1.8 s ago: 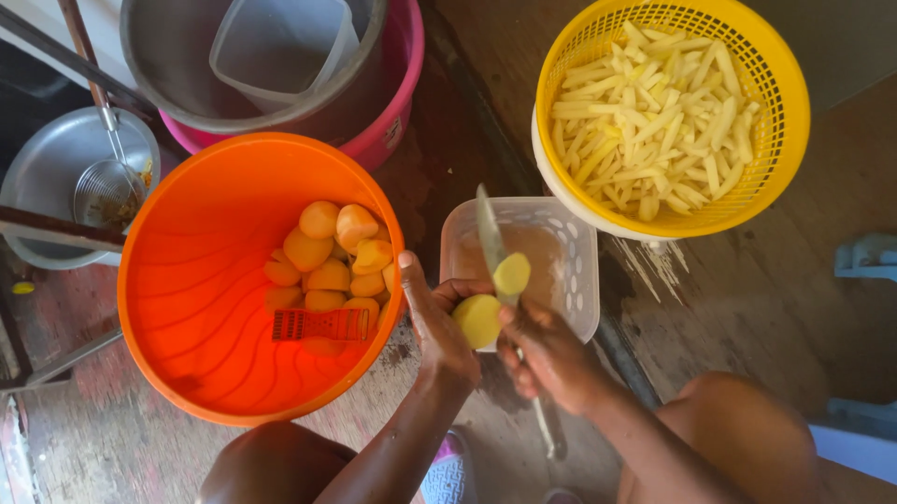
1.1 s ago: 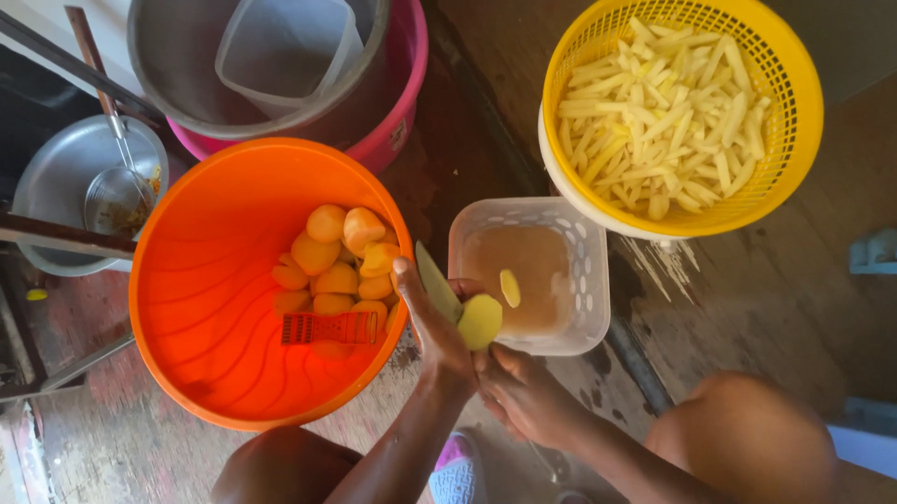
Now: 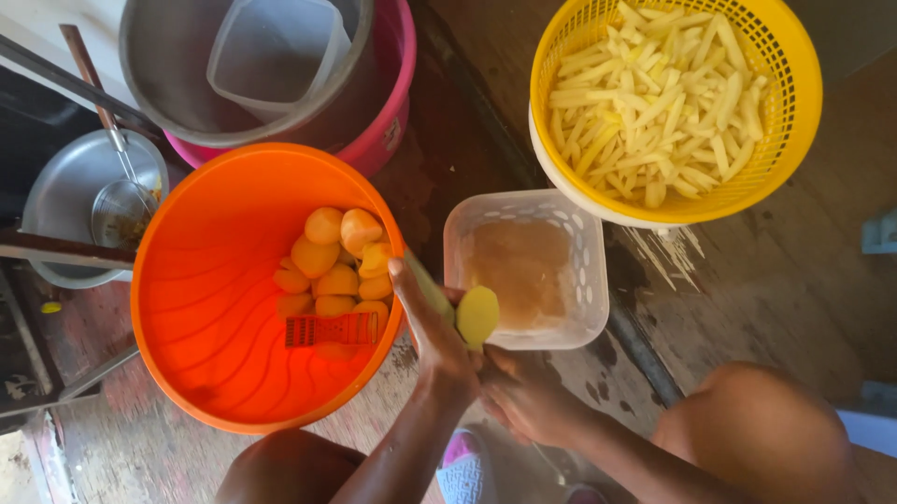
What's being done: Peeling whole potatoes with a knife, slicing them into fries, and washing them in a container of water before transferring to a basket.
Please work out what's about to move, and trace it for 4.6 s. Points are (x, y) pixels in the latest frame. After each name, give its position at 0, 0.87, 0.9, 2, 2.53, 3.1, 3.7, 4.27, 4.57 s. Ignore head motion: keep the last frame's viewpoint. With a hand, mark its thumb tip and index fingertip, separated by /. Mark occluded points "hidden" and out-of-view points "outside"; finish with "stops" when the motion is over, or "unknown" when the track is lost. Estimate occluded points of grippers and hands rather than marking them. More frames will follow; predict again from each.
kitchen knife: (443, 311) (445, 297) (448, 292) (523, 306) (547, 384) (565, 280) (559, 270) (541, 258) (545, 277)
peeled potato: (475, 318) (475, 312) (477, 302) (499, 298) (512, 282) hidden hidden hidden hidden
large peeled potato: hidden hidden hidden hidden hidden hidden hidden (429, 299) (499, 302)
left hand: (390, 263)/(456, 296) (386, 258)/(456, 293) (391, 258)/(457, 294) (514, 300)/(494, 256) (534, 275)/(488, 254) (367, 229)/(368, 223) (366, 288)/(356, 278) (400, 244)/(428, 258) (454, 243)/(503, 255)
right hand: (461, 361)/(473, 383) (467, 345)/(479, 377) (476, 335)/(483, 363) (505, 305)/(517, 330) (523, 314)/(546, 382) (544, 287)/(568, 307) (537, 286)/(562, 308) (544, 274)/(531, 304) (530, 295)/(528, 304)

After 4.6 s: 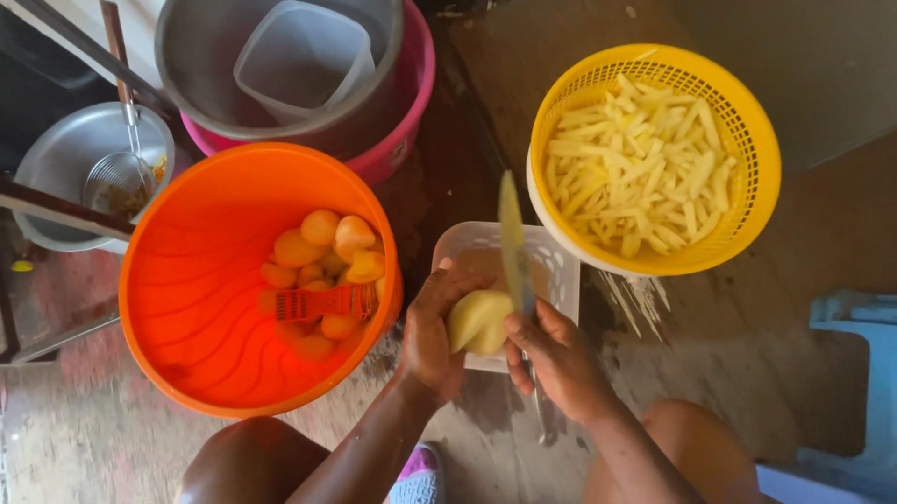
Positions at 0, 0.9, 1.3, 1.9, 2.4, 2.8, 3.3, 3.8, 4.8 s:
kitchen knife: (524, 305) (544, 285) (554, 292) (527, 283) (522, 311) (507, 311) (500, 306) (504, 310) (497, 314)
peeled potato: hidden hidden hidden (388, 300) (489, 317) (483, 312) (467, 314) stops
left hand: (447, 263)/(490, 280) (303, 256)/(283, 254) (395, 289)/(403, 283) (364, 308)/(384, 269) (464, 253)/(497, 286) (431, 248)/(476, 283) (400, 260)/(458, 290) (394, 260)/(461, 290) (391, 263)/(451, 293)
right hand: (509, 320)/(506, 329) (532, 315)/(539, 345) (538, 323)/(545, 345) (521, 310)/(516, 329) (512, 333)/(516, 344) (493, 339)/(481, 333) (488, 320)/(486, 333) (492, 315)/(491, 332) (483, 318)/(478, 338)

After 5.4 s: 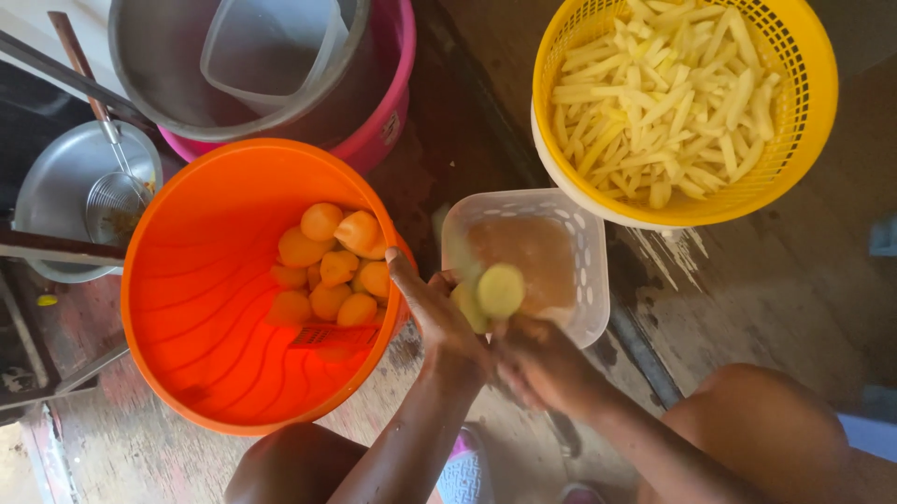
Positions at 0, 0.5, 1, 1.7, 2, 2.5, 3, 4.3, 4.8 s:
kitchen knife: (484, 311) (472, 318) (464, 325) (452, 291) (504, 306) (520, 360) (529, 333) (553, 284) (550, 294)
peeled potato: (472, 304) (477, 306) (472, 314) (480, 303) (474, 311) (480, 290) (490, 300) hidden hidden
peeled potato: (374, 277) (374, 277) (374, 277) (374, 277) (374, 277) (374, 277) (374, 277) (359, 282) (502, 338)
left hand: (391, 255)/(463, 284) (383, 256)/(444, 279) (386, 253)/(456, 292) (390, 254)/(451, 292) (404, 257)/(471, 290) (451, 257)/(498, 271) (506, 275)/(503, 288) (365, 315)/(376, 268) (415, 261)/(506, 291)
right hand: (497, 321)/(496, 354) (486, 337)/(498, 378) (476, 348)/(479, 377) (483, 344)/(490, 368) (487, 321)/(493, 331) (497, 311)/(528, 383) (538, 287)/(534, 355) (529, 298)/(542, 312) (544, 326)/(534, 335)

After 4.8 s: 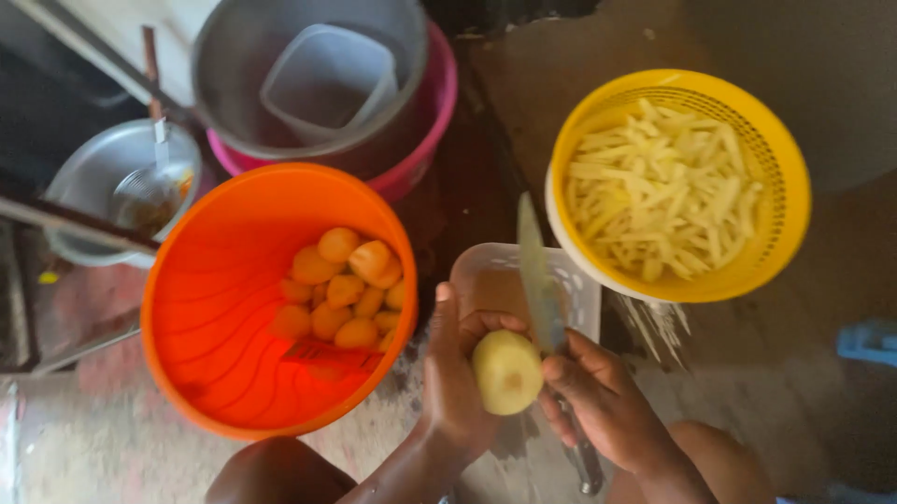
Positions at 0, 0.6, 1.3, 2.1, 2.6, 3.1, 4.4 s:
kitchen knife: (552, 339) (467, 356) (435, 348) (494, 358) (497, 356) (437, 338) (521, 362)
peeled potato: (506, 371) (495, 365) (464, 363) (458, 360) (459, 358) (464, 359) (488, 337)
left hand: (436, 291)/(513, 330) (411, 296)/(502, 325) (382, 296)/(467, 324) (382, 296)/(455, 330) (391, 295)/(454, 330) (393, 289)/(454, 328) (500, 340)/(503, 320)
right hand: (544, 366)/(532, 375) (492, 411)/(460, 406) (464, 400)/(463, 435) (481, 363)/(483, 380) (476, 364)/(472, 381) (459, 385)/(454, 417) (503, 347)/(508, 372)

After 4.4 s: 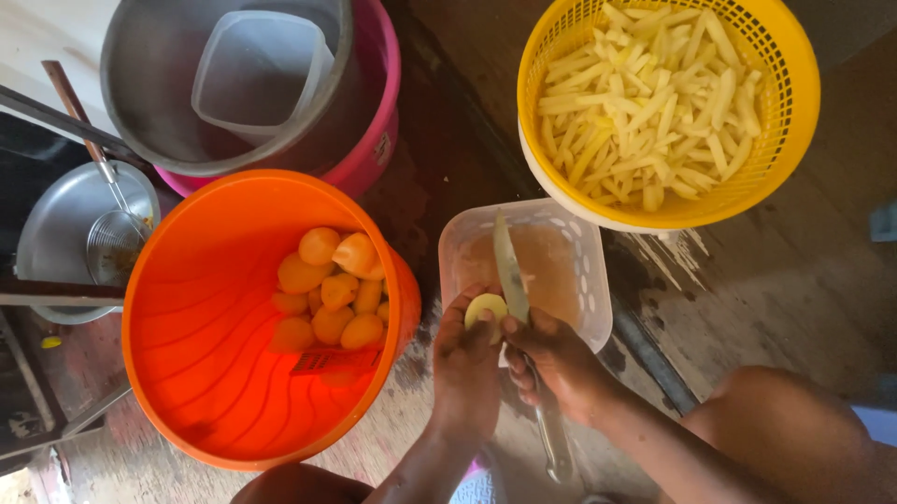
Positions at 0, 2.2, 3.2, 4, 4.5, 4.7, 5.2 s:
kitchen knife: (524, 333) (545, 277) (543, 332) (479, 310) (521, 333) (460, 310) (506, 333)
peeled potato: (362, 332) hidden (492, 352) (453, 337) (465, 338) (456, 340) (457, 345)
left hand: (495, 317)/(495, 294) (394, 310)/(406, 312) (464, 300)/(498, 299) (393, 293)/(465, 299) (392, 297)/(473, 297) (391, 293)/(469, 298) (378, 302)/(460, 306)
right hand: (501, 323)/(513, 346) (524, 301)/(547, 336) (520, 353)/(507, 344) (481, 353)/(487, 384) (508, 326)/(505, 344) (504, 333)/(498, 354) (492, 346)/(497, 361)

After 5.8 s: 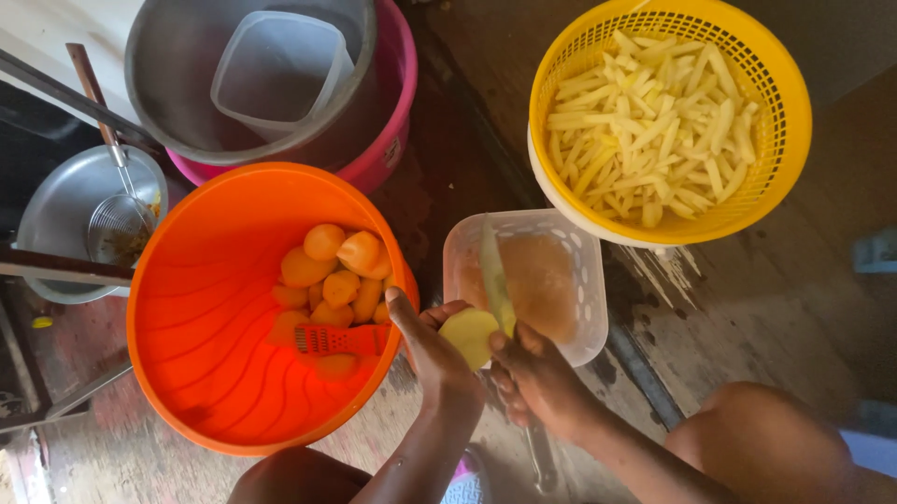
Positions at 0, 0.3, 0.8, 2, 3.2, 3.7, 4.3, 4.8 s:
kitchen knife: (507, 333) (503, 331) (497, 328) (478, 304) (523, 378) (579, 279) (577, 280) (559, 293)
peeled potato: (468, 339) (467, 345) (463, 336) (472, 337) (501, 328) hidden hidden hidden
peeled potato: (335, 365) (335, 365) (335, 365) (335, 365) (335, 365) hidden hidden (302, 345)
left hand: (384, 300)/(461, 312) (380, 304)/(457, 318) (387, 293)/(457, 311) (409, 290)/(466, 317) (497, 290)/(469, 278) (374, 281)/(380, 278) (344, 388)/(365, 367) (311, 308)/(341, 305)
right hand: (498, 339)/(494, 350) (491, 345)/(479, 350) (481, 335)/(490, 354) (481, 350)/(493, 383) (505, 336)/(527, 398) (562, 306)/(576, 341) (548, 307)/(565, 320) (540, 303)/(545, 323)

